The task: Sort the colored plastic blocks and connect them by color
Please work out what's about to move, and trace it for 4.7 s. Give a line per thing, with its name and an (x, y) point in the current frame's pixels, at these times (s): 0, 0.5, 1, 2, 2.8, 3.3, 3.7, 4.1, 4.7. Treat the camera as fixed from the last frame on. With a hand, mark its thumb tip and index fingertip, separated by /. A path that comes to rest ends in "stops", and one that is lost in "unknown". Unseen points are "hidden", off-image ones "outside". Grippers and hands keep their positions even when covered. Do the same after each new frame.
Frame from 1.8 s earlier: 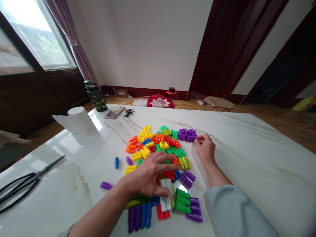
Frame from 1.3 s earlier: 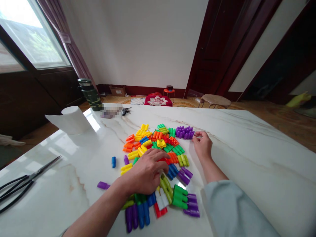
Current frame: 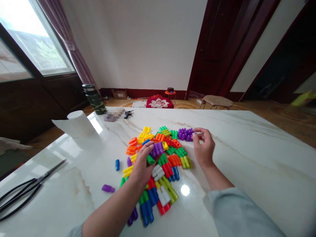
purple three-peg block: (159, 149) (160, 146) (165, 142) (213, 126) (202, 138) (199, 137) stops
purple three-peg block: (154, 153) (157, 153) (160, 156) (158, 156) (157, 156) (158, 156) (158, 155) (158, 155) (160, 150)
left hand: (154, 146)/(153, 143) (157, 150)/(158, 140) (162, 147)/(162, 145) (161, 148)/(159, 146) (161, 148)/(159, 146) (160, 148)/(158, 146) (161, 148)/(159, 146) (159, 147)/(158, 144) (161, 152)/(160, 140)
right hand: (195, 134)/(195, 131) (164, 150)/(159, 142) (163, 146)/(163, 139) (208, 130)/(216, 124) (200, 140)/(202, 133) (198, 139)/(200, 132) (198, 138)/(200, 133) (201, 138)/(201, 132) (168, 154)/(155, 145)

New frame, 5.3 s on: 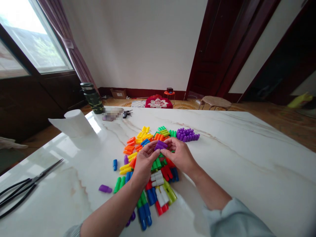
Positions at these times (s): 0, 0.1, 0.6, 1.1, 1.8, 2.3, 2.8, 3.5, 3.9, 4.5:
purple three-peg block: (161, 145) (162, 145) (160, 143) (188, 144) (183, 140) stops
green three-peg block: hidden hidden hidden hidden hidden hidden hidden (169, 155) (169, 155) (176, 151)
left hand: (162, 149)/(158, 142) (161, 148)/(158, 143) (160, 148)/(153, 145) (161, 150)/(157, 146) (162, 150)/(158, 147) (164, 151)/(160, 149) (165, 150)/(163, 150) (125, 195)/(131, 182) (133, 182)/(142, 177) (179, 176)/(178, 150)
right hand: (161, 150)/(163, 145) (163, 150)/(162, 144) (160, 146)/(163, 143) (189, 144)/(191, 139) (183, 139)/(189, 144) (176, 144)/(178, 144) (177, 150)/(177, 149) (173, 152)/(174, 154) (172, 154)/(173, 154) (175, 152)/(175, 150)

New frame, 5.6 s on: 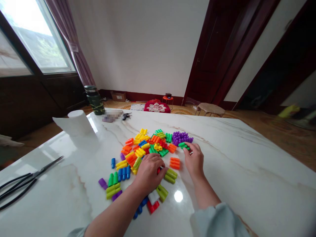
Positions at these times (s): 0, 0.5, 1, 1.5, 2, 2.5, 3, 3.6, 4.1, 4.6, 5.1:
green three-peg block: hidden hidden hidden hidden hidden hidden (149, 153) (157, 151) (160, 154) (191, 145) (189, 145)
left hand: (167, 168)/(166, 169) (166, 168)/(167, 169) (166, 167)/(166, 168) (166, 167)/(167, 168) (164, 165)/(165, 167) (153, 157)/(154, 151) (151, 157)/(151, 155) (156, 154)/(156, 147) (155, 156)/(159, 151) (153, 154)/(157, 151) (153, 156)/(156, 154)
right hand: (186, 148)/(184, 144) (187, 150)/(187, 147) (188, 147)/(186, 143) (187, 146)/(187, 142) (169, 155)/(169, 152) (169, 157)/(172, 152) (161, 161)/(158, 153) (164, 153)/(160, 150) (161, 155)/(158, 150) (195, 147)/(195, 143) (192, 147)/(191, 142)

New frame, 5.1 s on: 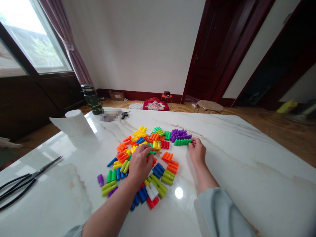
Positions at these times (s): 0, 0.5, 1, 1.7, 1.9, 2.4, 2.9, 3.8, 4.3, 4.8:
green three-peg block: hidden hidden (151, 148) (152, 154) (152, 154) (155, 153) (173, 140) (192, 142) stops
left hand: (152, 154)/(155, 151) (152, 153)/(153, 155) (154, 157)/(153, 157) (145, 154)/(148, 149) (144, 154)/(148, 149) (151, 157)/(151, 147) (154, 154)/(154, 151) stops
right hand: (191, 144)/(190, 139) (177, 146)/(175, 145) (161, 155)/(159, 154) (154, 161)/(149, 153) (155, 162)/(150, 155) (157, 159)/(152, 150) (175, 143)/(175, 138) (201, 144)/(196, 140) (196, 146)/(195, 137) (201, 146)/(199, 141)

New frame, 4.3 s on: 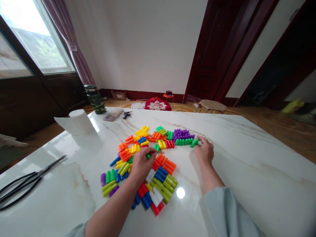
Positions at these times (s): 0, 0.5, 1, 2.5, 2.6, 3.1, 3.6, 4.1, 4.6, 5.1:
left hand: (155, 153)/(157, 153) (154, 154)/(156, 153) (154, 153)/(156, 153) (155, 153)/(157, 153) (155, 153)/(157, 153) (155, 154)/(156, 153) (155, 153)/(157, 153) (152, 152)/(154, 148) (142, 143)/(142, 138) (142, 143)/(142, 138)
right hand: (198, 146)/(197, 137) (204, 147)/(202, 141) (195, 146)/(198, 138) (199, 143)/(198, 137) (199, 144)/(198, 137) (188, 147)/(184, 145) (183, 148)/(178, 147) (157, 130)/(158, 123) (151, 129)/(153, 131) (153, 137)/(155, 131)

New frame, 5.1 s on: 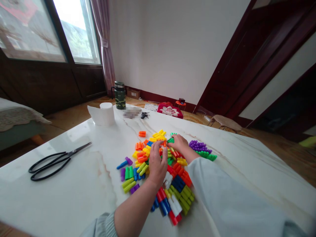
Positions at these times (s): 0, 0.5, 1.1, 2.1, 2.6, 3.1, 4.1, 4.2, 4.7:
green three-peg block: (171, 141) (172, 163) (179, 191) stops
green three-peg block: (184, 145) (184, 145) (182, 147) (189, 153) (192, 154) (195, 154) stops
green three-peg block: (174, 135) (174, 135) (174, 135) (174, 135) (172, 136) (204, 149) (201, 156) stops
left hand: (165, 148)/(165, 143) (168, 149)/(170, 151) (161, 146)/(168, 152) (170, 151)/(173, 155) (168, 149)/(172, 155) (170, 150)/(172, 155) stops
right hand: (169, 143)/(171, 138) (173, 167)/(170, 156) (182, 142)/(183, 140) (188, 148)/(188, 155) (173, 138)/(170, 132) (207, 150)/(204, 151) (202, 158)/(199, 154) (202, 158)/(199, 154) (201, 156)/(201, 156)

